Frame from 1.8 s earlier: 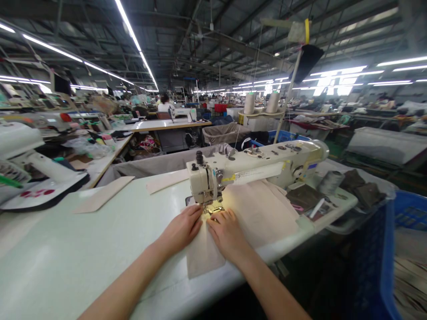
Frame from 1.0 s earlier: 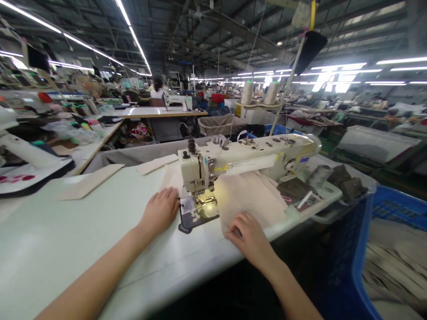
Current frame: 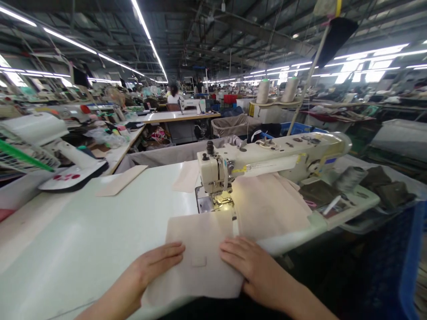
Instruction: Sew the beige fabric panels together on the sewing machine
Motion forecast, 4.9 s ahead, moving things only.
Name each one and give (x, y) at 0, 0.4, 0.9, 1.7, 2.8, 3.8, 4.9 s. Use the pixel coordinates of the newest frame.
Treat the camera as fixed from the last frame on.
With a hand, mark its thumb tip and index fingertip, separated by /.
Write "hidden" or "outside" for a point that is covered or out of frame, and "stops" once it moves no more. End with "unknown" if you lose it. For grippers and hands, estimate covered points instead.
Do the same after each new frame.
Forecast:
beige fabric panel: (199, 255) (198, 229) (194, 234) (197, 233) (199, 238) (204, 201) (202, 197)
left hand: (168, 275)/(185, 258) (179, 234)/(176, 239) (178, 236)/(173, 240) (180, 233)/(174, 241) (167, 236)/(169, 219) (208, 197)/(211, 194) (213, 228)/(221, 221)
right hand: (235, 279)/(216, 258) (223, 226)/(227, 207) (221, 229)/(217, 230) (224, 228)/(219, 231) (224, 231)/(222, 234) (212, 231)/(214, 222) (215, 231)/(213, 219)

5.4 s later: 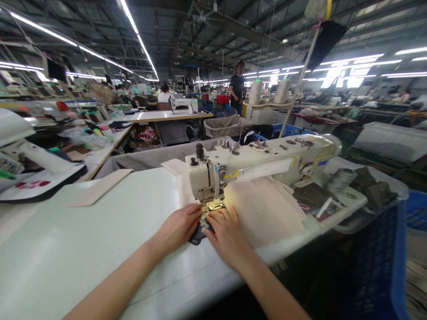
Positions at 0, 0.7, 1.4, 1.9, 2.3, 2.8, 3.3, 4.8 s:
beige fabric panel: (191, 189) (190, 187) (174, 244) (172, 228) (172, 217) (171, 218) (184, 244) (175, 231)
left hand: (200, 218)/(208, 216) (198, 218)/(205, 210) (206, 250)/(212, 240) (204, 236)/(205, 235) (200, 219)/(204, 215) (199, 219)/(205, 215) (177, 216)/(178, 218) (203, 225)/(207, 220)
right hand: (204, 229)/(203, 220) (206, 235)/(204, 224) (211, 244)/(208, 237) (208, 234)/(206, 228) (205, 227)/(203, 222) (208, 239)/(204, 232) (228, 226)/(218, 217) (218, 233)/(207, 237)

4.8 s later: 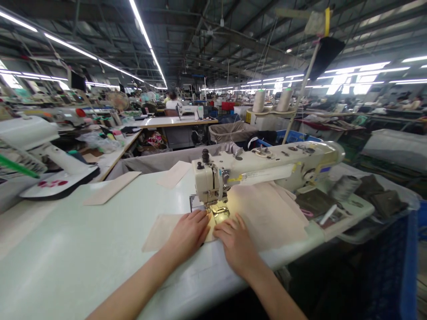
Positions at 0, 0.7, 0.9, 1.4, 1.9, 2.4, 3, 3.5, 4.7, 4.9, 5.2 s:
beige fabric panel: (179, 231) (178, 229) (178, 222) (177, 209) (177, 213) (209, 262) (207, 252) (205, 239) (181, 182) stops
beige fabric panel: hidden hidden hidden hidden hidden (267, 213) (267, 213) (267, 213) (261, 214) (248, 231) (204, 259)
left hand: (207, 226)/(211, 222) (209, 244)/(214, 240) (208, 237)/(212, 235) (205, 218)/(210, 218) (202, 220)/(209, 213) (209, 241)/(215, 239) (207, 237)/(212, 231) (204, 228)/(209, 225) (199, 212)/(200, 212) (218, 251)/(232, 237) (165, 283)/(191, 269)
right hand: (221, 235)/(210, 238) (221, 240)/(209, 236) (219, 234)/(209, 232) (218, 225)/(209, 222) (221, 235)/(211, 230) (220, 239)/(212, 238) (216, 235)/(212, 238) (214, 230)/(210, 233) (248, 228)/(248, 238) (218, 256)/(223, 264) outside/(209, 265)

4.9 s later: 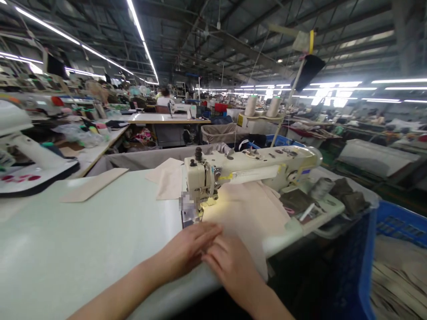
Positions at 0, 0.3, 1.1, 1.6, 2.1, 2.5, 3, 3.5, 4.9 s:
beige fabric panel: (237, 227) (193, 255) (184, 238) (185, 238) (185, 238) (184, 239) (185, 243) (186, 235) (188, 198)
left hand: (207, 247)/(221, 234) (152, 281)/(179, 266) (159, 244)/(153, 253) (162, 239)/(156, 249) (161, 238)/(154, 250) (161, 239)/(155, 246) (149, 244)/(147, 252) (165, 237)/(167, 236) (194, 211)/(196, 213)
right hand: (207, 251)/(211, 260) (209, 317)/(198, 261) (213, 233)/(208, 236) (214, 232)/(208, 236) (215, 231)/(208, 235) (215, 231)/(210, 237) (215, 234)/(212, 242) (208, 233)/(206, 236) (200, 231)/(199, 229)

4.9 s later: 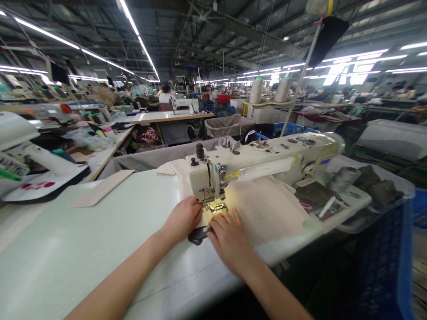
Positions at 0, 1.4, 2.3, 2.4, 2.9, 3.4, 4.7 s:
beige fabric panel: (193, 197) (173, 234) (174, 224) (175, 221) (173, 215) (196, 205) (177, 233)
left hand: (202, 210)/(203, 212) (206, 244)/(211, 234) (205, 231)/(211, 226) (205, 225)/(209, 222) (202, 218)/(209, 213) (194, 211)/(204, 213) (205, 226)/(209, 220)
right hand: (209, 231)/(208, 229) (214, 237)/(209, 232) (211, 226)/(210, 224) (210, 222)/(210, 220) (210, 236)/(208, 229) (220, 229)/(213, 224) (220, 233)/(208, 236)

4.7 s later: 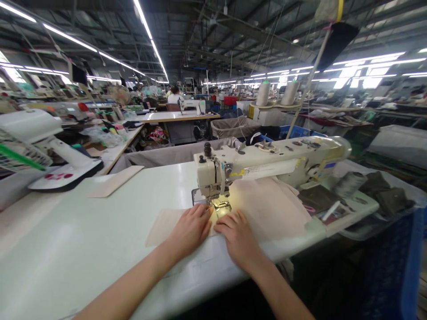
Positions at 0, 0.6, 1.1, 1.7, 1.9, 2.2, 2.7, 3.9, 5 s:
beige fabric panel: (181, 227) (180, 225) (180, 223) (179, 204) (178, 205) (178, 206) (179, 206) (211, 258) (209, 227)
left hand: (208, 222)/(212, 216) (207, 221)/(212, 217) (210, 238)/(217, 232) (208, 213)/(212, 214) (207, 212)/(212, 211) (204, 213)/(210, 206) (204, 212)/(208, 204) (210, 228)/(215, 221) (206, 233)/(212, 223)
right hand: (223, 230)/(211, 231) (221, 229)/(210, 230) (221, 234)/(209, 229) (218, 219)/(208, 217) (221, 224)/(209, 222) (223, 228)/(210, 224) (220, 227)/(211, 223) (213, 237)/(213, 229) (219, 224)/(214, 223)

